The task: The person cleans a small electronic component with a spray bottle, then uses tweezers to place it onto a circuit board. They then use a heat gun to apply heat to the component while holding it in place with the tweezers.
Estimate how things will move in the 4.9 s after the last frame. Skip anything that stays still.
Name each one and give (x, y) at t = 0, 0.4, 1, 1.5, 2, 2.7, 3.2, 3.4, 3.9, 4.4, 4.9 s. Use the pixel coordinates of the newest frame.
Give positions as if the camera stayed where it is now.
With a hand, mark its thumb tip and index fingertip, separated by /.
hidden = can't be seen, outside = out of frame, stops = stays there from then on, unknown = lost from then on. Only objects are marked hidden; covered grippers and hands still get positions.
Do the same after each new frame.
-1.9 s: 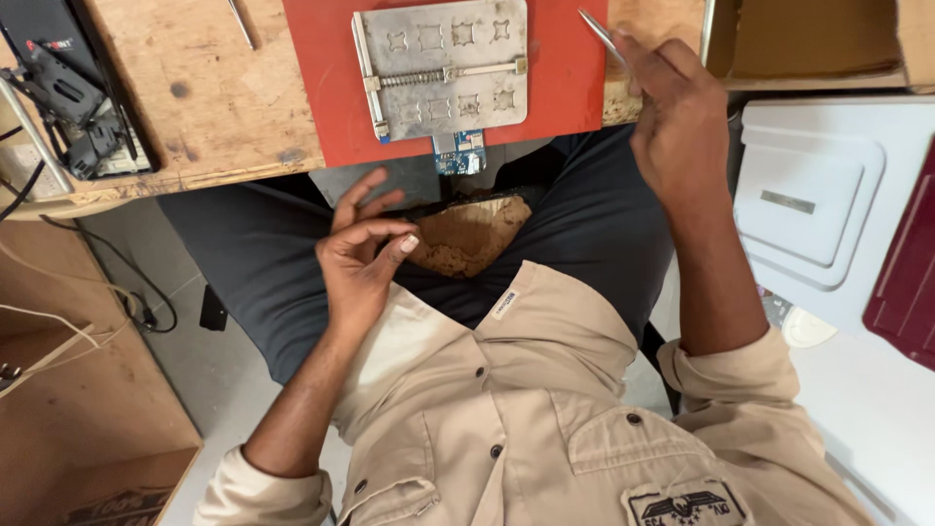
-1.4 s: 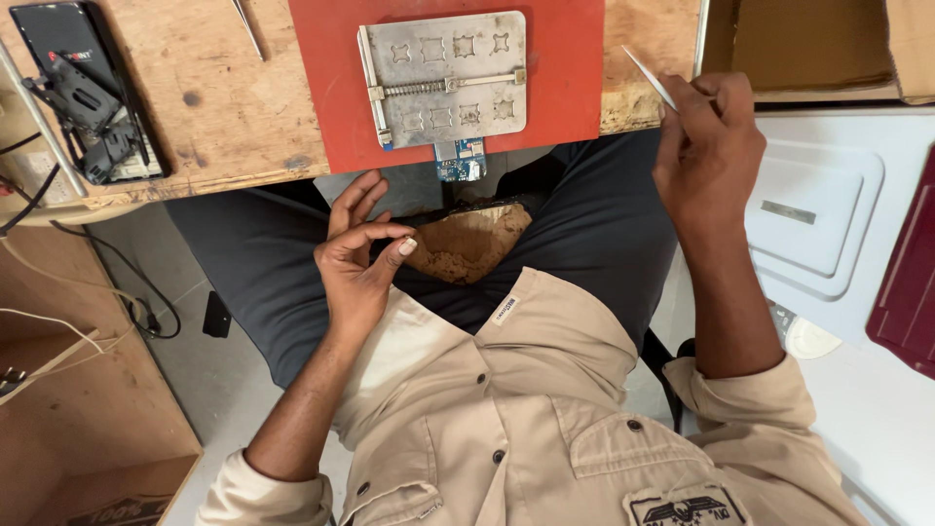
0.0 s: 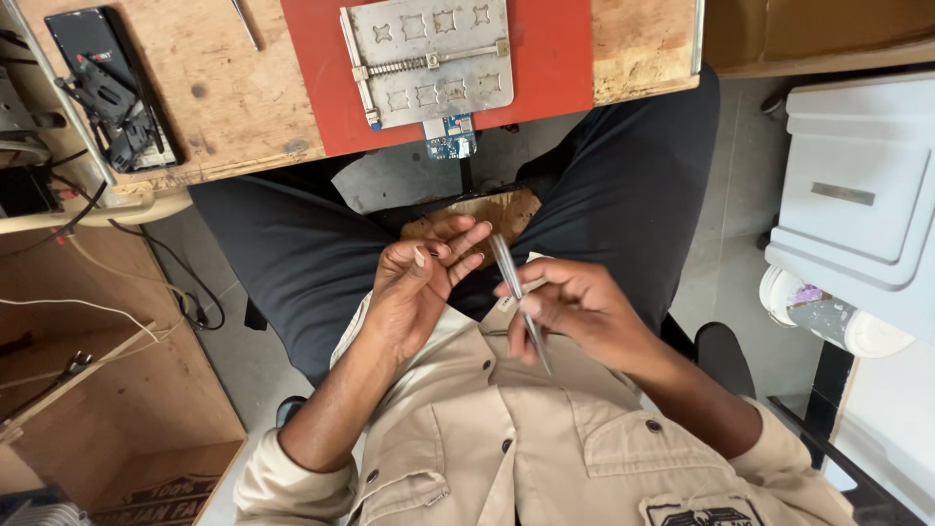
metal tweezers: (522, 302) (501, 317) (501, 313) (539, 270) (542, 267) (552, 274) (565, 282) (573, 282) (566, 295) stops
small silver electronic component: (434, 253) (444, 251) (446, 252) (467, 262) (486, 273) (496, 274) (501, 283) stops
left hand: (422, 253)/(443, 259) (429, 256)/(448, 256) (436, 256)/(455, 255) (460, 261)/(465, 264) (477, 268)/(485, 276) (494, 285)/(495, 268) (492, 291)/(498, 277) (487, 288)/(496, 277) (488, 287)/(493, 279) (502, 295)/(498, 274) (494, 288)/(491, 276)
right hand: (528, 298)/(503, 291) (498, 305)/(466, 304) (498, 304)/(468, 300) (495, 281)/(490, 254) (496, 277)/(489, 260) (505, 277)/(493, 260) (512, 285)/(506, 265) (514, 290)/(512, 267) (513, 292)/(510, 274) (511, 282)/(513, 267) (518, 278)/(516, 265)

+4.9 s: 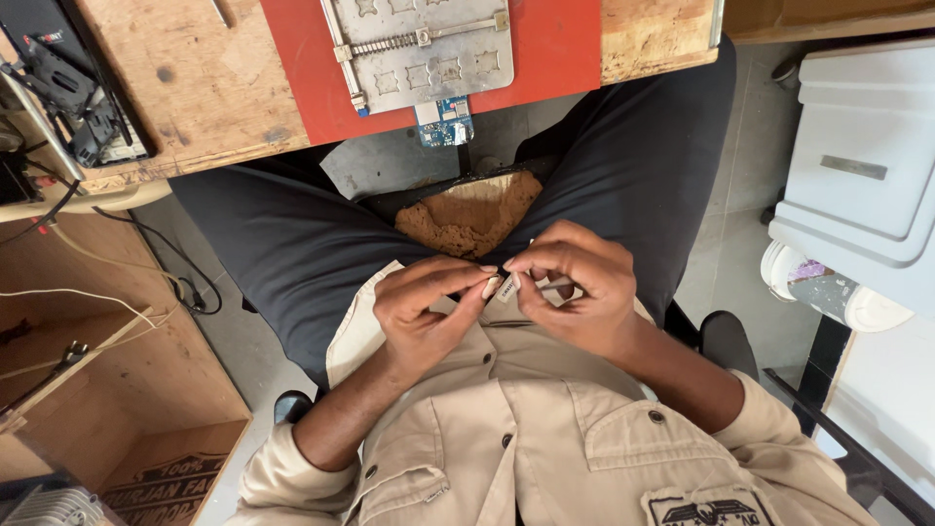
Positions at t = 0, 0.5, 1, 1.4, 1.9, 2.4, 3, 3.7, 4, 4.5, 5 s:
metal tweezers: (561, 291) (568, 269) (570, 264) (571, 270) (571, 271) (580, 276) (582, 293) (579, 314) (579, 308) (548, 241) (526, 297)
small silver electronic component: (501, 273) (493, 279) (493, 281) (493, 285) (493, 287) (496, 287) (502, 285) (502, 283) (503, 283) (494, 273) (477, 256)
left hand: (491, 282)/(488, 270) (483, 274)/(491, 271) (487, 276)/(491, 277) (489, 276)/(491, 284) (490, 275)/(494, 284) (490, 279)/(496, 286) (492, 286)/(496, 276) (493, 290)/(494, 276) (488, 287)/(495, 276) (478, 278)/(487, 269) (463, 266)/(467, 252)
right hand: (516, 271)/(514, 259) (508, 281)/(501, 267) (507, 288)/(502, 275) (509, 291)/(504, 279) (506, 294)/(505, 283) (514, 293)/(509, 281) (516, 291)/(512, 275) (511, 290)/(510, 275) (514, 292)/(513, 267) (564, 240)/(519, 230) (530, 299)/(504, 288)

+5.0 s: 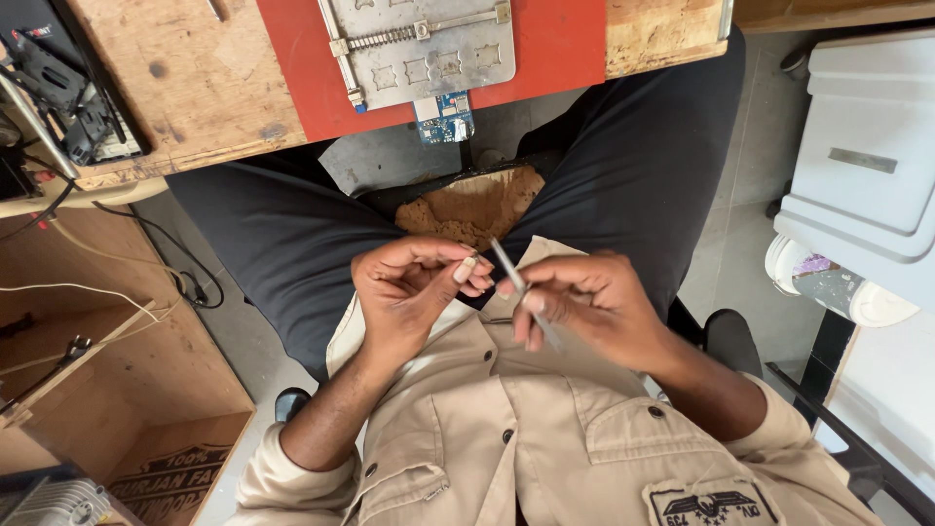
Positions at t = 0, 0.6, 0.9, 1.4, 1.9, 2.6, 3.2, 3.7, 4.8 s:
metal tweezers: (526, 295) (513, 308) (514, 306) (513, 290) (528, 243) (534, 236) (554, 224) (569, 215) (510, 231)
small silver electronic component: (476, 254) (471, 252) (472, 251) (475, 238) (501, 188) (506, 181) (535, 165) (554, 149) (506, 177)
left hand: (463, 264)/(467, 250) (453, 260)/(458, 246) (454, 261)/(460, 245) (412, 236)/(415, 208) outside outside outside (45, 190)/outside (162, 307)/(220, 122)
right hand: (530, 297)/(504, 286) (514, 309)/(490, 303) (515, 307)/(491, 302) (516, 294)/(500, 283) (526, 245)/(514, 236) (529, 233)/(518, 225) (551, 222)/(539, 210) (565, 215)/(553, 204) (511, 236)/(500, 235)

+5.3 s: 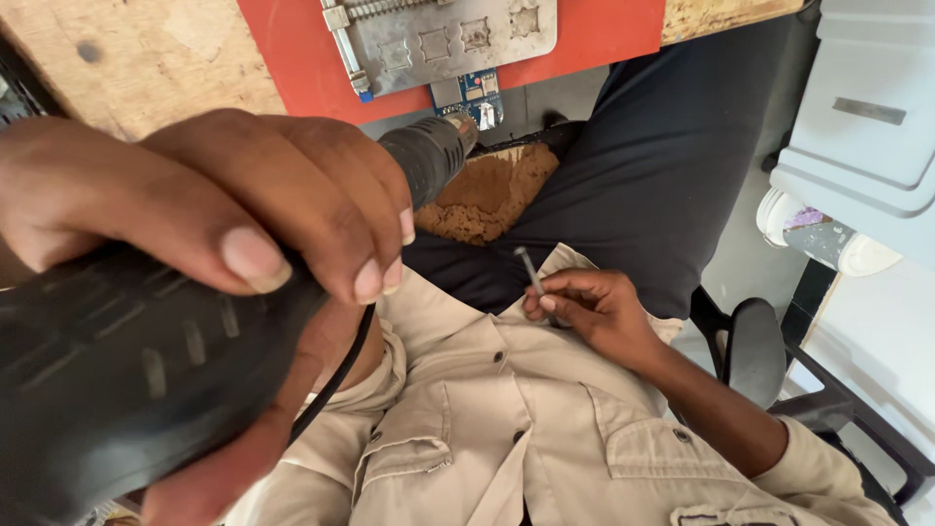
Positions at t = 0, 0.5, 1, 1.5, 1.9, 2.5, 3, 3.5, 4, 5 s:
metal tweezers: (539, 288) (522, 209) (514, 208) (509, 208) (516, 207) (518, 207) (517, 206) (551, 169) (583, 133) (514, 203)
small silver electronic component: (520, 251) (509, 139) (494, 139) (490, 139) (497, 137) (501, 136) (500, 135) (543, 96) (575, 41) (492, 131)
black heat gun: (205, 310) (216, 294) (228, 287) (228, 280) (228, 281) (227, 283) (227, 283) (221, 288) stops
left hand: outside/(241, 237) outside/(213, 237) outside/(227, 232) outside/(222, 217) outside/(224, 209) outside/(209, 226) (170, 521)/(214, 218) outside/(210, 236) outside/(213, 238) outside/(204, 233)
right hand: (545, 300)/(531, 293) (522, 214)/(513, 209) (512, 215)/(505, 209) (510, 213)/(502, 207) (513, 211)/(507, 205) (516, 211)/(510, 204) (516, 211)/(509, 203) (552, 182)/(543, 173) (579, 139)/(570, 132) (514, 212)/(506, 204)

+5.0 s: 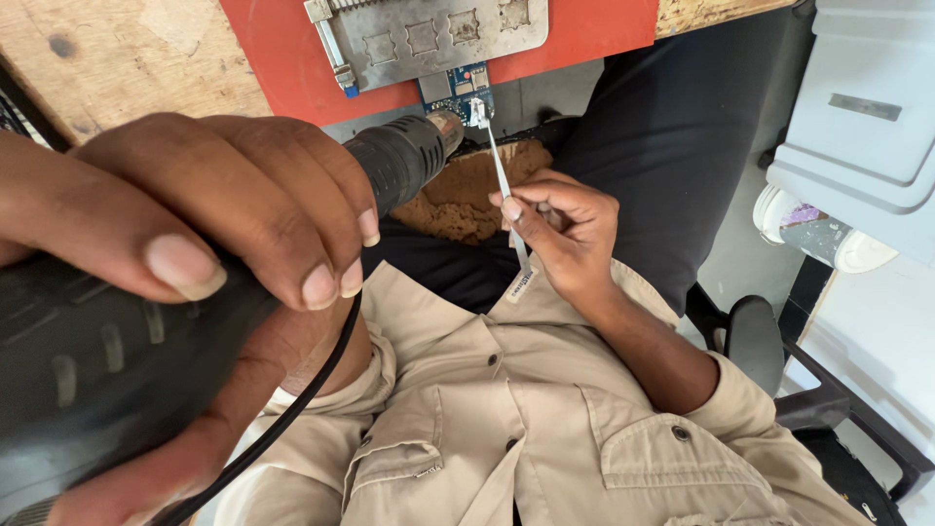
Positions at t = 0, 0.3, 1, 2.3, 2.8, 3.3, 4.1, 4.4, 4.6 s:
metal tweezers: (507, 197) (496, 209) (505, 201) (490, 216) (500, 208) (500, 205) (493, 203) (499, 204) (501, 204)
small silver electronic component: (484, 123) (471, 140) (482, 128) (459, 152) (470, 144) stops
black heat gun: (187, 311) (191, 313) (181, 315) (180, 316) (183, 318) (182, 321) (169, 327) stops
left hand: outside/(163, 251) outside/(164, 249) outside/(155, 257) outside/(161, 261) outside/(161, 263) outside/(152, 262) outside/(140, 275) outside/(152, 265) outside/(141, 265)
right hand: (507, 207)/(499, 198) (497, 218)/(488, 206) (505, 210)/(497, 198) (491, 221)/(483, 211) (500, 215)/(492, 206) stops

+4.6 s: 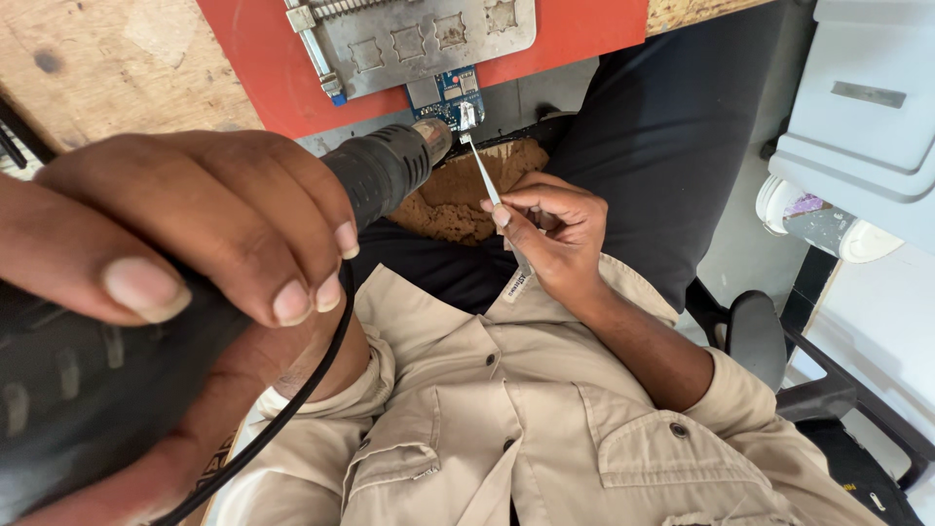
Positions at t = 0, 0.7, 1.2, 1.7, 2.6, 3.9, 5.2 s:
left hand: outside/(125, 273) outside/(133, 265) outside/(133, 277) outside/(138, 278) outside/(131, 288) outside/(140, 287) outside/(148, 311)

